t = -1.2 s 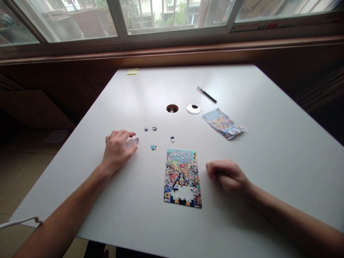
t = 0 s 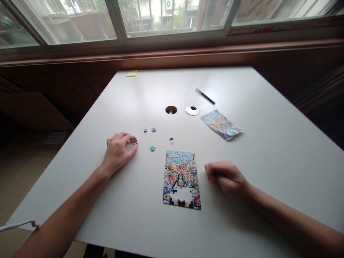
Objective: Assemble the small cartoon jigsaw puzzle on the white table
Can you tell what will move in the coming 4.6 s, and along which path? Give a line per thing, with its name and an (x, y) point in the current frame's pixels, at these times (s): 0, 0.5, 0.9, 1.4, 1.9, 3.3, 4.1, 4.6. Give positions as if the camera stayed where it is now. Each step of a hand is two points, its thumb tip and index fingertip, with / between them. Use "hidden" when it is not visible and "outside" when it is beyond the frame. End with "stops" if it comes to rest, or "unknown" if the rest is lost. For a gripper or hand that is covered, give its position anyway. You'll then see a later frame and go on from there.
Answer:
small blue patterned jigsaw piece: (135, 143) (135, 140) (137, 141) (145, 145) (145, 144) (144, 149) (183, 192) (183, 191)
left hand: (136, 145)/(137, 141) (135, 143)/(138, 137) (135, 143)/(140, 138) (142, 148)/(144, 143) (143, 149)/(142, 144) (145, 150)/(144, 145) (182, 197)/(181, 188) (180, 193)/(180, 184)
right hand: (219, 179)/(218, 185) (218, 179)/(217, 185) (218, 179)/(218, 185) (218, 179)/(218, 185) (219, 179)/(218, 184) (219, 179)/(217, 185) (191, 192)/(190, 191) (190, 190)/(189, 191)

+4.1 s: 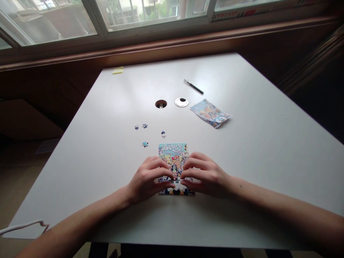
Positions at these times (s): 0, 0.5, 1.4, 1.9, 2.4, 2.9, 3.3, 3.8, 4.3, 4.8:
small navy and white jigsaw piece: (145, 126) (145, 126) (145, 126) (145, 126) (145, 126) (145, 126) (145, 126) (144, 126) (145, 126) (154, 132)
left hand: (175, 186)/(174, 178) (173, 183)/(173, 175) (164, 186)/(174, 184) (165, 188)/(173, 184) (140, 148)/(142, 148) (130, 128)/(131, 128) (144, 127)/(145, 125) (145, 127)/(146, 126) (145, 127)/(145, 130) (153, 137)/(156, 138)
right hand: (184, 181)/(183, 179) (183, 179)/(182, 180) (182, 180)/(184, 181) (185, 180)/(180, 181) (192, 169)/(188, 170) (196, 166)/(193, 166) (196, 166)/(192, 167) (196, 167)/(193, 167) (196, 166)/(195, 166) (197, 162)/(192, 163)

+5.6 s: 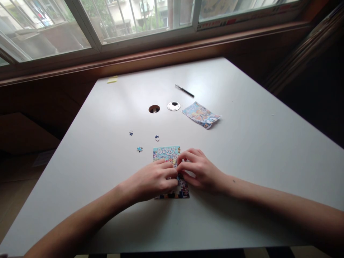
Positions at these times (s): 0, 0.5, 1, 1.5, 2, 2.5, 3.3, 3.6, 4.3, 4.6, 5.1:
small dark blue and white jigsaw piece: (131, 133) (131, 133) (131, 133) (131, 133) (131, 134) (132, 134) (131, 136) (144, 150) (151, 166) (156, 189) (158, 189)
left hand: (174, 181)/(171, 186) (169, 187)/(170, 188) (144, 153)/(148, 155) (131, 135)/(132, 131) (130, 136)/(132, 133) (132, 137)/(132, 134) (131, 136)/(133, 133) (144, 149)/(147, 146) (154, 171)/(157, 168) (153, 189)/(156, 191) (154, 190)/(159, 192)
right hand: (183, 171)/(180, 174) (182, 171)/(179, 174) (183, 171)/(177, 173) (184, 171)/(177, 174) (184, 171)/(177, 174) (184, 171)/(178, 174) (184, 171)/(178, 174) (182, 171)/(177, 170) (180, 175)/(180, 176) (174, 184)/(174, 185) (171, 187)/(172, 188)

